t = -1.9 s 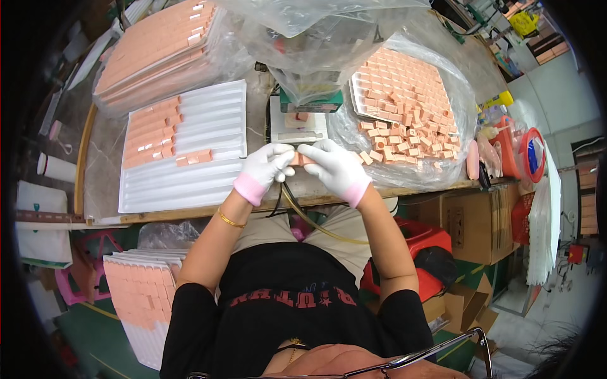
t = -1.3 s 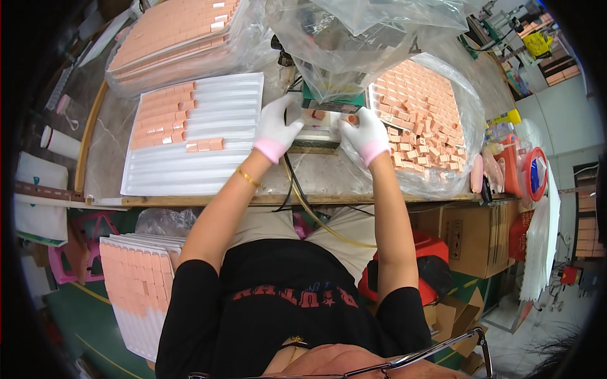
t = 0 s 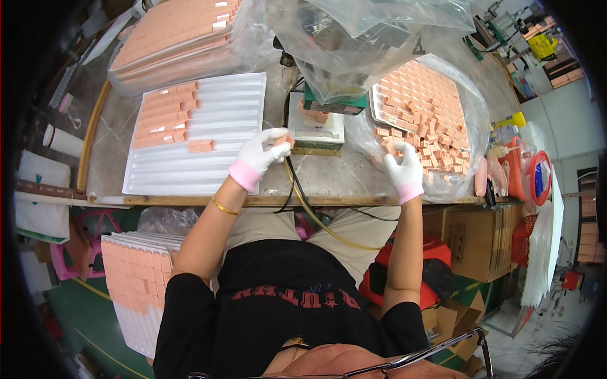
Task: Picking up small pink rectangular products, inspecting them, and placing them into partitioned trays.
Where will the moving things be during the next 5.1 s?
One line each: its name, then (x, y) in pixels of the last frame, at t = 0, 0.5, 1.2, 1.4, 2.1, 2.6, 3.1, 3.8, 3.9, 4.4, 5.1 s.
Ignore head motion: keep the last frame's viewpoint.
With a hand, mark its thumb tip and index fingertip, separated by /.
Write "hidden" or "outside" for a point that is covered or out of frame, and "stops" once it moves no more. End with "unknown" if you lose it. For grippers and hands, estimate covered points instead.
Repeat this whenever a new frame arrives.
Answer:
pink rectangular tube: (283, 142) (319, 154) (320, 150) (322, 139) (271, 153) (278, 172) (282, 176) (285, 176) (283, 173) (287, 181) (288, 181)
pink rectangular tube: (390, 147) (333, 153) (328, 151) (331, 138) (287, 156) (295, 177) (307, 179) stops
left hand: (286, 144)/(288, 133) (317, 148)/(320, 144) (317, 146)/(324, 142) (317, 142)/(312, 134) (280, 160)/(287, 145) (287, 182)/(299, 168) (290, 181)/(299, 172) (295, 185)/(296, 170) (291, 178)/(295, 168) (281, 167)/(304, 174) (282, 167)/(304, 175)
right hand: (387, 157)/(393, 147) (342, 161)/(336, 142) (328, 162)/(329, 139) (328, 145)/(333, 135) (310, 170)/(314, 145) (291, 195)/(300, 158) (300, 199)/(308, 163) (302, 198)/(310, 167) (302, 197)/(310, 166) (311, 179)/(303, 176) (314, 176)/(300, 177)

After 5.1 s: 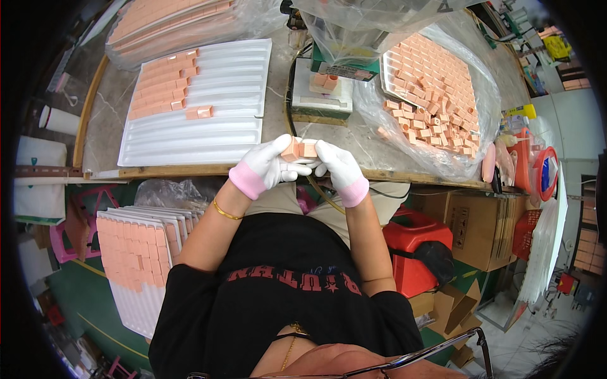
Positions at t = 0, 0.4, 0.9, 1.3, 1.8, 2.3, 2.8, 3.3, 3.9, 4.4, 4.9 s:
pink rectangular tube: (330, 83) (330, 83) (327, 79) (328, 126) (315, 137) (202, 208) (161, 286) hidden hidden hidden hidden
pink rectangular tube: (319, 81) (319, 81) (316, 77) (315, 126) (302, 138) hidden hidden hidden hidden hidden hidden
pink rectangular tube: (291, 150) (287, 146) (303, 76) (298, 122) (286, 142) (145, 261) (167, 282) hidden hidden hidden hidden
left hand: (285, 134)/(308, 144) (297, 149)/(309, 142) (310, 86)/(307, 68) (304, 120)/(313, 119) (294, 130)/(309, 130) (151, 263)/(141, 255) (169, 290)/(148, 281) (148, 288)/(139, 283) (146, 303)/(130, 300) (285, 173)/(287, 127) (376, 166)/(369, 125)
right hand: (319, 145)/(304, 145) (303, 163)/(306, 137) (324, 89)/(331, 78) (333, 117)/(322, 113) (324, 124)/(309, 125) (211, 193)/(200, 178) (177, 273)/(165, 269) (180, 292)/(172, 298) (178, 255)/(164, 249) (401, 132)/(418, 120) (431, 166)/(432, 166)

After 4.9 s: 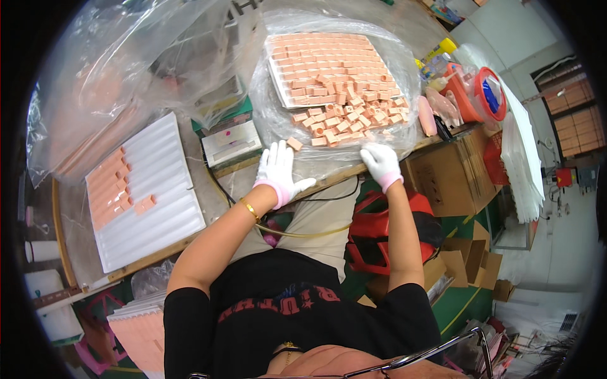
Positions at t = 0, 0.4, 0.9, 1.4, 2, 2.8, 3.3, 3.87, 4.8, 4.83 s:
pink rectangular tube: hidden hidden (124, 172) (212, 164) (218, 138) (225, 136) (225, 136) (225, 136) hidden hidden
pink rectangular cap: hidden hidden (331, 106) (226, 153) (298, 144) (220, 181) (214, 174) (246, 142) (242, 161) (239, 164)
pink rectangular tube: (150, 202) (150, 202) (150, 202) (150, 202) (150, 202) (157, 187) (203, 180) (218, 139) hidden hidden
pink rectangular tube: (139, 207) (139, 207) (139, 207) (139, 207) (139, 207) (139, 207) (139, 207) (139, 207) (233, 166) (233, 167)
left hand: (309, 180)/(287, 146) (281, 178)/(272, 162) (129, 174)/(126, 164) (227, 171)/(221, 153) (236, 135)/(217, 124) (157, 186)/(154, 177) (208, 190)/(198, 177) (199, 193)/(189, 166) (235, 176)/(231, 160) (235, 176)/(232, 160)
right hand: (363, 152)/(365, 151) (322, 137)/(332, 120) (325, 110)/(329, 93) (229, 153)/(228, 133) (306, 127)/(290, 127) (224, 188)/(217, 171) (219, 176)/(212, 161) (244, 155)/(250, 141) (253, 166)/(246, 149) (252, 168)/(244, 151)

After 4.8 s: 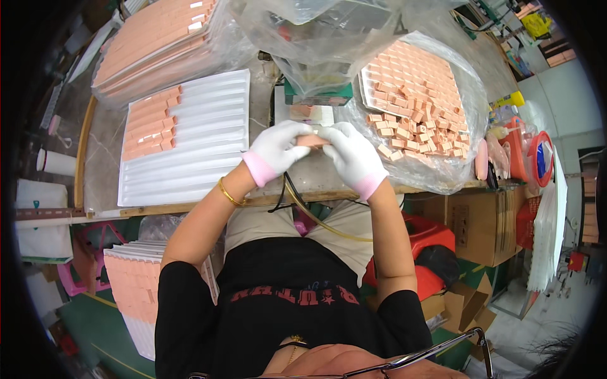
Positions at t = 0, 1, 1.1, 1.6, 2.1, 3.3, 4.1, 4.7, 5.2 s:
pink rectangular cap: (319, 140) (380, 118) (376, 120) (329, 123) (339, 109) (320, 143) (326, 110) hidden hidden
pink rectangular tube: (304, 140) (299, 108) (299, 108) hidden hidden hidden hidden hidden hidden
pink rectangular tube: hidden (176, 131) (204, 120) (317, 130) (302, 106) hidden hidden hidden hidden
pink rectangular tube: hidden hidden hidden hidden hidden (309, 143) (297, 108) hidden hidden
bunch of pink tubes: hidden hidden hidden hidden hidden (305, 106) (302, 106) (306, 105) (301, 122)
left hand: (308, 150)/(309, 134) (180, 136)/(177, 127) (210, 128)/(206, 116) (319, 145)/(319, 127) (200, 125)/(203, 111) (311, 151)/(313, 129) (297, 117)/(279, 83) (303, 116)/(291, 81) (308, 138)/(294, 103)
right hand: (330, 150)/(329, 130) (381, 121)/(384, 114) (376, 123)/(379, 117) (326, 134)/(332, 114) (329, 119)/(338, 110) (319, 150)/(315, 130) (313, 117)/(324, 110) (317, 122)/(325, 111) (306, 140)/(315, 109)

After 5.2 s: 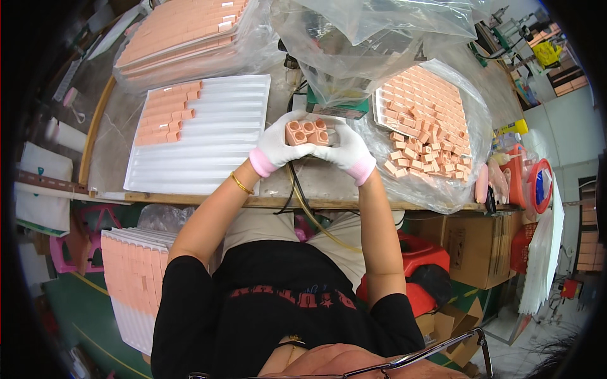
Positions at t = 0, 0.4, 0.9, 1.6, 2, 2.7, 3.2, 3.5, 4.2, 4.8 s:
bunch of pink tubes: (306, 133) (273, 149) (123, 266) (120, 316) (121, 315) (121, 315) (121, 315) (121, 315) hidden hidden
pair of pink tubes: hidden hidden (217, 179) (218, 187) (226, 187) (167, 263) (138, 312) (145, 316) hidden hidden
left hand: (312, 149)/(301, 114) (277, 153)/(278, 130) (140, 255)/(124, 245) (128, 305)/(120, 306) (111, 299)/(113, 302) (178, 281)/(152, 246) (147, 311)/(132, 308) (126, 324)/(124, 311) (106, 179)/(119, 164) (135, 133)/(138, 126)
right hand: (309, 150)/(320, 122) (284, 164)/(282, 138) (218, 198)/(210, 169) (222, 208)/(212, 178) (227, 208)/(221, 177) (180, 275)/(159, 250) (168, 276)/(142, 255) (178, 255)/(156, 230) (241, 217)/(232, 190) (376, 173)/(380, 160)

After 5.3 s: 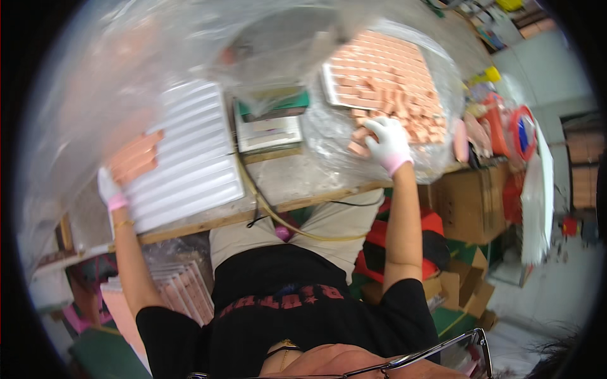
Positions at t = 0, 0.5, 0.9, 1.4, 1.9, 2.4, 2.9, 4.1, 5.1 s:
pink rectangular cap: (361, 134) (361, 123) (337, 132) (308, 146) (270, 149) (291, 120) hidden (303, 125) (294, 144)
pink rectangular tube: hidden (186, 124) (186, 124) (184, 130) (253, 153) (275, 122) stops
pink rectangular tube: hidden hidden hidden hidden hidden hidden (166, 134) (266, 122) (266, 122)
pink rectangular tube: hidden hidden hidden hidden hidden hidden hidden (168, 148) (280, 144)
left hand: (109, 162)/(112, 155) (169, 134)/(162, 123) (233, 144)/(224, 128) (184, 136)/(184, 127) (261, 159)/(257, 144) (201, 132)/(196, 111) (165, 135)/(164, 129) (224, 146)/(221, 129) (275, 136)/(277, 135)
right hand: (374, 137)/(371, 123) (361, 132)/(362, 122) (336, 140)/(338, 127) (310, 155)/(310, 137) (281, 156)/(273, 135) (283, 131)/(293, 122) (334, 135)/(344, 122) (295, 134)/(304, 126) (302, 151)/(299, 138)

